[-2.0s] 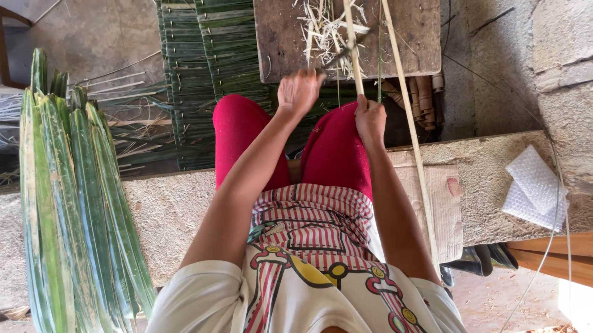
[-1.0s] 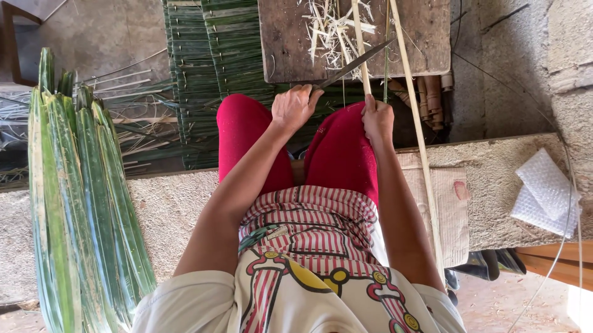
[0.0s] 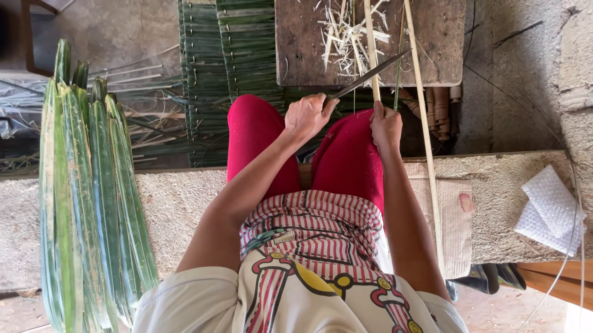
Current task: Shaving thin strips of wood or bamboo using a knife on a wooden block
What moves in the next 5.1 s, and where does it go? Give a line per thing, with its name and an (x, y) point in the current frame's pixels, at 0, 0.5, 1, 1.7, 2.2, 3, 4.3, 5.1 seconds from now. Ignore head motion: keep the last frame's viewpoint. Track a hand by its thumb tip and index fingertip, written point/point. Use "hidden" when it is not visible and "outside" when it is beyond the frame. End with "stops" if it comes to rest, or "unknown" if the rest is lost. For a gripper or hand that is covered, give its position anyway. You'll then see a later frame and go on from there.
long dark-bladed knife: (359, 81) (356, 84) (352, 85) (351, 77) (333, 49) (343, 70) (367, 75) (358, 87)
left hand: (336, 103)/(323, 106) (331, 108)/(320, 103) (330, 105)/(319, 103) (331, 94)/(314, 104) (335, 53)/(320, 66) (327, 88)/(316, 99) (346, 90)/(332, 95) (334, 107)/(324, 108)

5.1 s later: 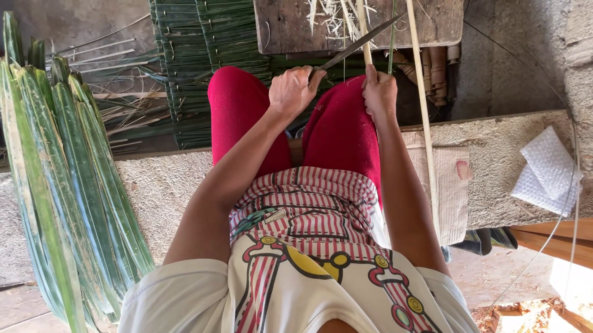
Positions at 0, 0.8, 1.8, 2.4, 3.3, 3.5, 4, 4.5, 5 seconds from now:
long dark-bladed knife: (347, 52) (340, 13) (345, 18) (349, 43) (338, 61) (342, 63) (341, 59) (347, 52) (343, 9)
left hand: (321, 76)/(311, 77) (326, 28)/(312, 46) (333, 33)/(319, 50) (324, 64)/(306, 78) (320, 81)/(316, 88) (315, 87)/(307, 91) (316, 84)/(305, 83) (324, 76)/(309, 76) (333, 25)/(322, 44)
right hand: (371, 67)/(361, 88) (367, 65)/(361, 88) (368, 64)/(361, 88) (369, 65)/(362, 89) (370, 69)/(362, 75) stops

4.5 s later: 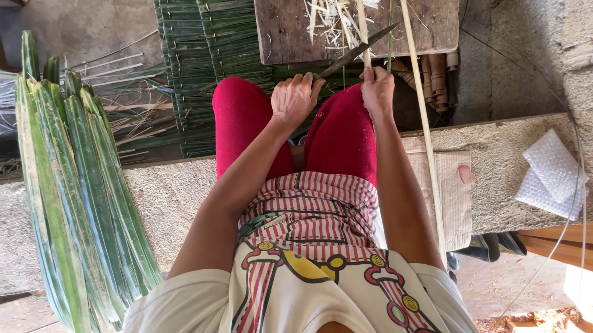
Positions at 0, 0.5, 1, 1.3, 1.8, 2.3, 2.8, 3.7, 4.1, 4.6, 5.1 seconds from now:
long dark-bladed knife: (345, 59) (340, 19) (345, 61) (348, 57) (330, 21) (332, 31) (362, 59) (336, 55) (337, 59) (343, 48) (350, 22)
left hand: (323, 83)/(308, 83) (331, 34)/(321, 52) (323, 80)/(307, 92) (326, 80)/(312, 82) (321, 29)/(312, 47) (314, 51)/(302, 60) (362, 88)/(348, 100) (320, 81)/(307, 84) (316, 86)/(303, 88) (324, 73)/(308, 77) (335, 39)/(323, 54)

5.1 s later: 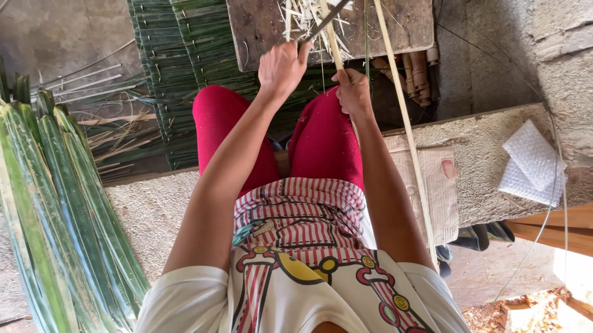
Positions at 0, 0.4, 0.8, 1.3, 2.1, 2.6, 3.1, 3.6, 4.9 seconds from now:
long dark-bladed knife: (322, 24) (317, 59) (320, 50) (323, 31) (314, 46) (304, 15) (317, 48) (311, 20) (312, 67)
left hand: (309, 42)/(299, 57) (297, 83)/(282, 97) (298, 72)/(284, 83) (308, 50)/(295, 60) (293, 69)/(279, 82) (292, 37)/(281, 52) (299, 75)/(286, 83) (296, 43)/(286, 55) (289, 95)/(279, 98)

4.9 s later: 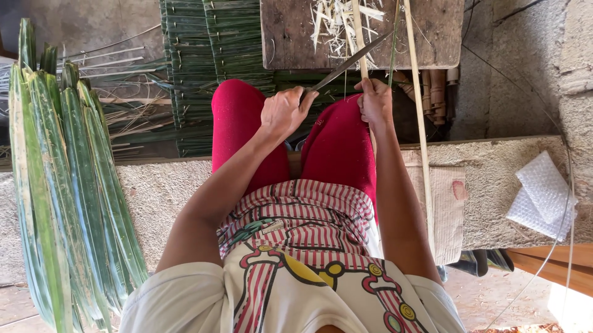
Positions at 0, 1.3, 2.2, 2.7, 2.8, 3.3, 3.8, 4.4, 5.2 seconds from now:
long dark-bladed knife: (339, 70) (343, 70) (345, 75) (346, 71) (351, 64) (351, 61) (347, 39) (341, 59) (329, 71)
left hand: (313, 95)/(302, 98) (318, 94)/(305, 95) (318, 100)/(305, 103) (323, 92)/(309, 93) (328, 88)/(315, 88) (333, 77)/(319, 90) (326, 58)/(312, 70) (325, 81)/(322, 93) (312, 88)/(312, 96)
right hand: (365, 79)/(355, 87) (367, 78)/(356, 85) (365, 79)/(354, 85) (364, 80)/(355, 86) (364, 79)/(354, 86) (365, 78)/(357, 88) (363, 79)/(355, 90) (364, 81)/(354, 88) (362, 94)/(370, 92)

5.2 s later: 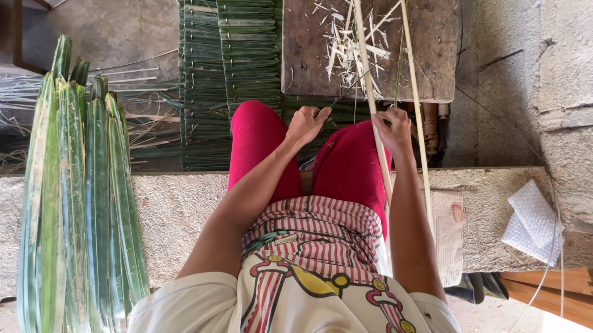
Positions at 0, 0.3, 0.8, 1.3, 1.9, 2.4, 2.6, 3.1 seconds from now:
long dark-bladed knife: (341, 96) (341, 97) (343, 99) (342, 92) (355, 96) (358, 92) (365, 86) (368, 65)
left hand: (326, 110)/(324, 118) (327, 111)/(325, 119) (328, 112)/(326, 119) (325, 106)/(326, 113) (332, 115)/(322, 114) (335, 110)/(324, 107) (341, 105)/(328, 105) (352, 84)/(336, 96)
right hand: (371, 117)/(377, 116) (394, 133)/(393, 152) (379, 152)/(386, 155) (383, 134)/(374, 144) (370, 114)/(359, 129) (370, 114)/(361, 131) stops

